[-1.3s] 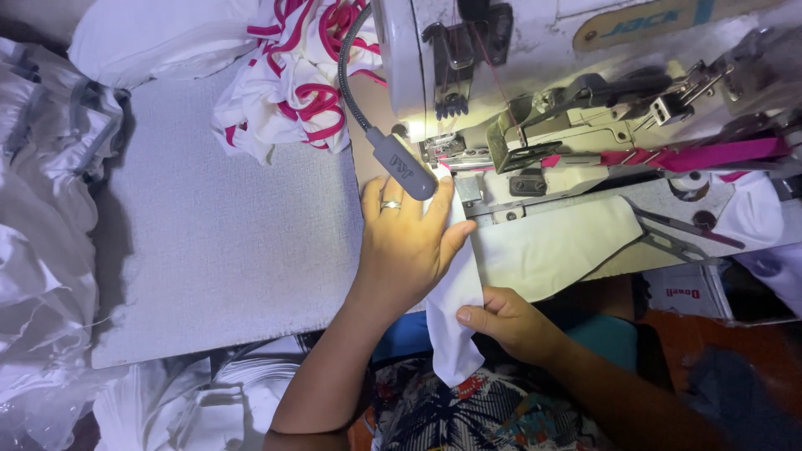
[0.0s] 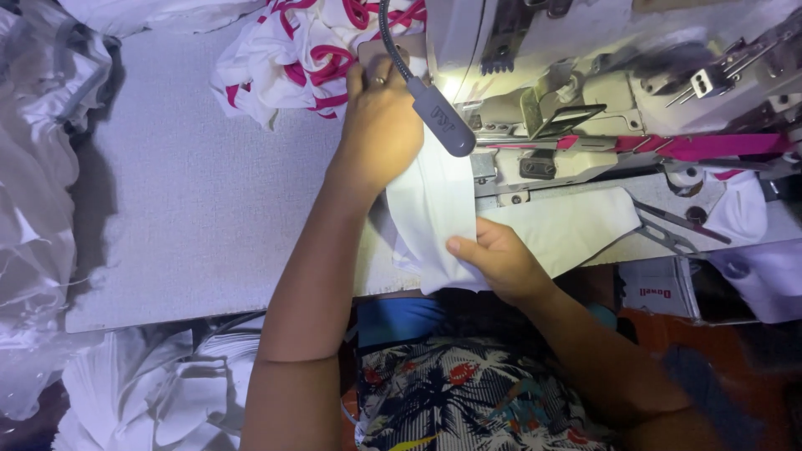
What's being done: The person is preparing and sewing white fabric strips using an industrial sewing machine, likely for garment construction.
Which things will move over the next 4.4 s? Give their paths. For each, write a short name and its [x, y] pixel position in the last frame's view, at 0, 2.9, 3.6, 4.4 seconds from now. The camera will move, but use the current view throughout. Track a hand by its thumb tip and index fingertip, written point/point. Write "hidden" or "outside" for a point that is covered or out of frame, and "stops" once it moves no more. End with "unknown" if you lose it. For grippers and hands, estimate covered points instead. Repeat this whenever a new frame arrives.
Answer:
white fabric strip: [439, 194] [497, 152] [542, 177] [486, 186]
left hand: [389, 117]/[418, 87] [446, 203]/[470, 171] [517, 238]/[539, 214] [475, 183]/[453, 147]
right hand: [451, 245]/[436, 229] [537, 276]/[528, 268] [537, 247]/[542, 219] [506, 245]/[498, 238]

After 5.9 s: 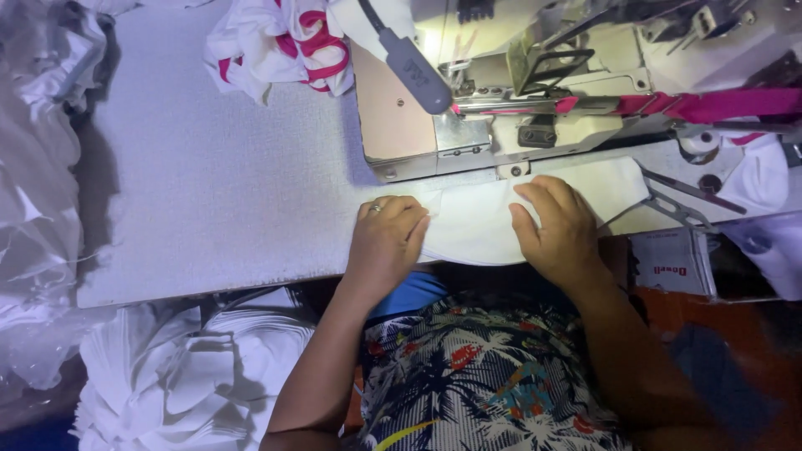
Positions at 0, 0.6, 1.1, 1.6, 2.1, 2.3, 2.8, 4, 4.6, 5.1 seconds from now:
white fabric strip: [504, 219] [505, 228] [498, 226] [503, 229] [504, 227] [507, 228] [507, 229] [379, 215] [400, 226] [420, 216]
left hand: [428, 221]/[427, 218] [405, 226]/[404, 247] [400, 243]/[401, 233] [432, 270]/[427, 251] [460, 264]/[441, 236] [441, 260]/[440, 240] [448, 252]/[443, 243] [407, 120]/[396, 135] [397, 158]/[399, 175] [419, 103]/[406, 118]
right hand: [513, 204]/[517, 187] [533, 202]/[526, 204] [485, 219]/[469, 217] [510, 189]/[503, 192] [508, 189]/[495, 187] [514, 186]/[501, 183] [522, 186]/[509, 184] [466, 252]/[453, 250] [425, 248]/[415, 247] [444, 274]/[435, 270]

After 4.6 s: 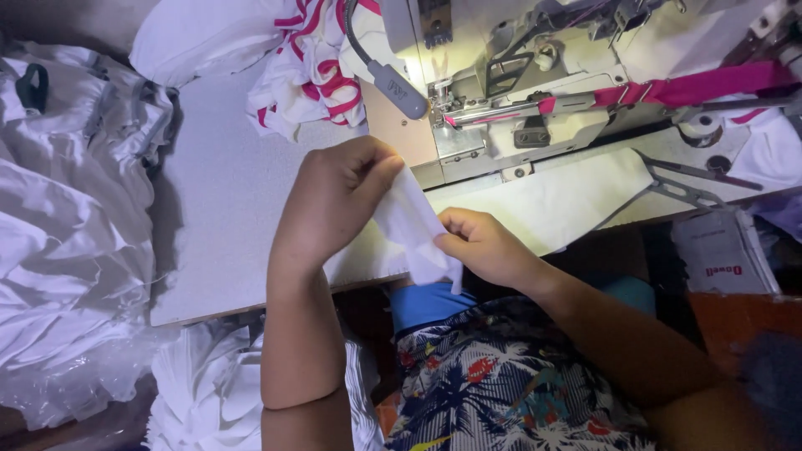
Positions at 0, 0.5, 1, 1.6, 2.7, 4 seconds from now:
white fabric strip: [407, 223] [428, 216] [459, 213] [459, 204] [454, 214] [439, 189]
left hand: [395, 161]/[399, 176] [418, 121]/[409, 135] [458, 147]/[446, 138] [469, 146]/[444, 113] [474, 162]/[450, 122] [403, 115]/[415, 90]
right hand: [436, 245]/[427, 245] [453, 266]/[446, 263] [466, 257]/[456, 261] [472, 254]/[460, 258] [473, 254]/[457, 253] [458, 224]/[446, 225]

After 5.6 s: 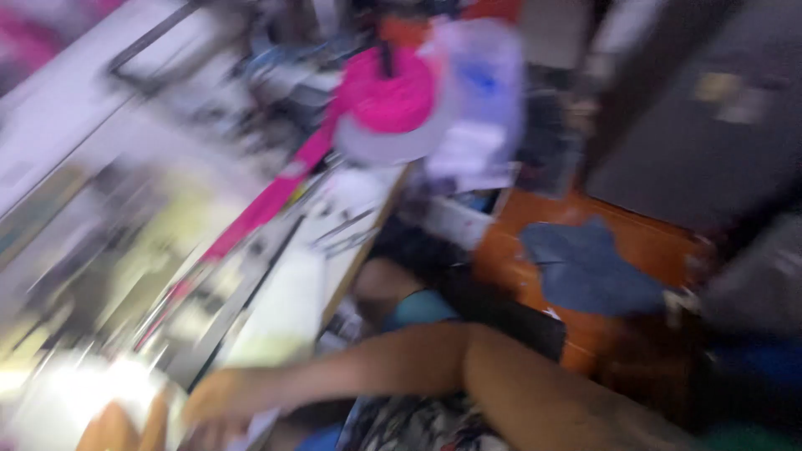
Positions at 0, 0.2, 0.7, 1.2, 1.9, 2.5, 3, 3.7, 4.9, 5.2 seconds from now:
white fabric strip: [107, 395] [128, 348] [68, 438] outside [48, 421] [8, 375] outside stops
white fabric strip: [282, 319] [282, 319] [282, 319] [282, 319] [282, 319] [282, 319] [257, 364] [247, 364] [233, 373] [233, 373]
left hand: [155, 401]/[168, 385] [199, 394]/[174, 356] [155, 447]/[142, 417] outside/[80, 448] [43, 405]/[21, 387] outside outside outside [168, 448]/outside [167, 447]/outside
right hand: [187, 421]/[187, 429] [242, 394]/[220, 381] [165, 445]/outside outside [85, 422]/[98, 417] outside outside outside [175, 431]/[166, 436] [309, 215]/[306, 207]

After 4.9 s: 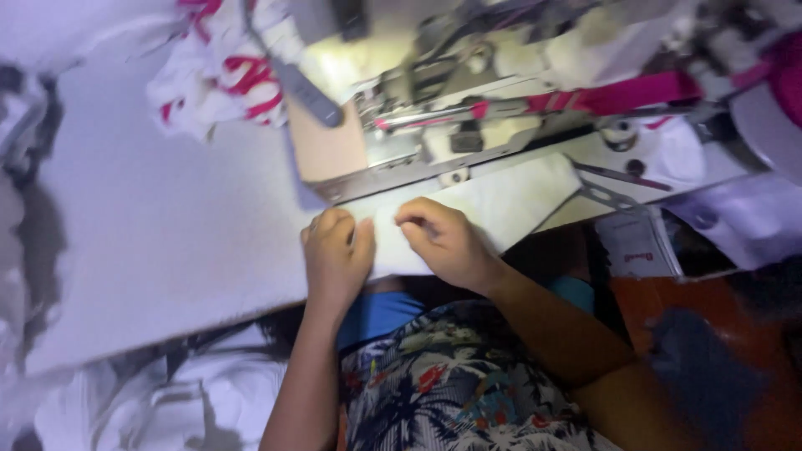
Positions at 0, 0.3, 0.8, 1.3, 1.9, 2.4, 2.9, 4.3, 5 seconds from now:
white fabric strip: [476, 213] [476, 213] [476, 213] [476, 213] [486, 221] [607, 178] [573, 274] [396, 210] [388, 233]
left hand: [368, 224]/[360, 241] [367, 222]/[363, 239] [369, 225]/[365, 243] [351, 224]/[357, 220] [439, 263]/[441, 263] [433, 288]/[428, 250] [490, 285]/[440, 195] [382, 163]/[367, 157] [399, 160]/[369, 122]
right hand: [403, 223]/[394, 220] [651, 139]/[657, 128] [659, 130]/[644, 157] [664, 245]/[679, 278] [415, 255]/[419, 237] [671, 126]/[665, 110] [553, 197]/[531, 238] [410, 224]/[415, 240] [413, 292]/[395, 292]

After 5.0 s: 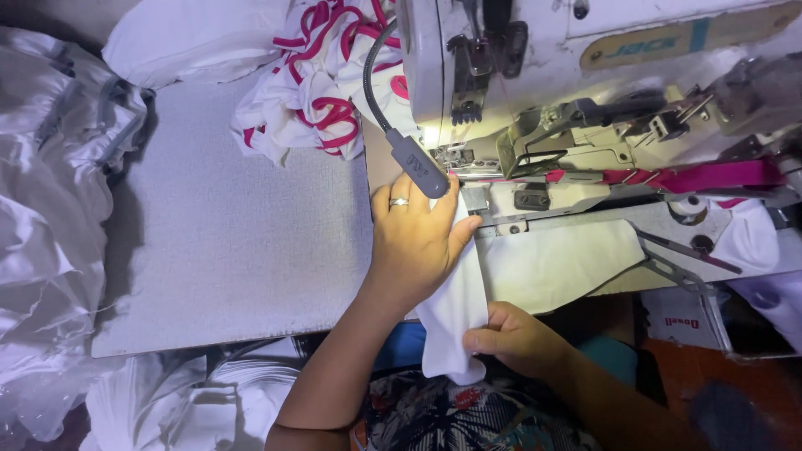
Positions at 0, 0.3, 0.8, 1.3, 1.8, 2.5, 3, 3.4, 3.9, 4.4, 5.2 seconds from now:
white fabric strip: [456, 286] [461, 277] [455, 287] [450, 263] [429, 226] [422, 203] [425, 202] [433, 224] [423, 188] [409, 138] [389, 121]
left hand: [478, 219]/[453, 178] [483, 241]/[457, 190] [482, 241]/[457, 191] [433, 201]/[439, 181] [395, 147]/[410, 129] [429, 281]/[452, 239] [436, 259]/[454, 232] [442, 273]/[453, 240] [442, 213]/[426, 185] [422, 159]/[419, 139] [420, 261]/[416, 264]
right hand: [468, 344]/[446, 337] [469, 334]/[451, 332] [465, 333]/[447, 327] [463, 329]/[455, 339] [439, 274]/[427, 272] [446, 270]/[448, 304] [466, 273]/[481, 246] [470, 285]/[460, 282] [466, 249]/[463, 247] [457, 233]/[463, 211] [476, 282]/[483, 289]

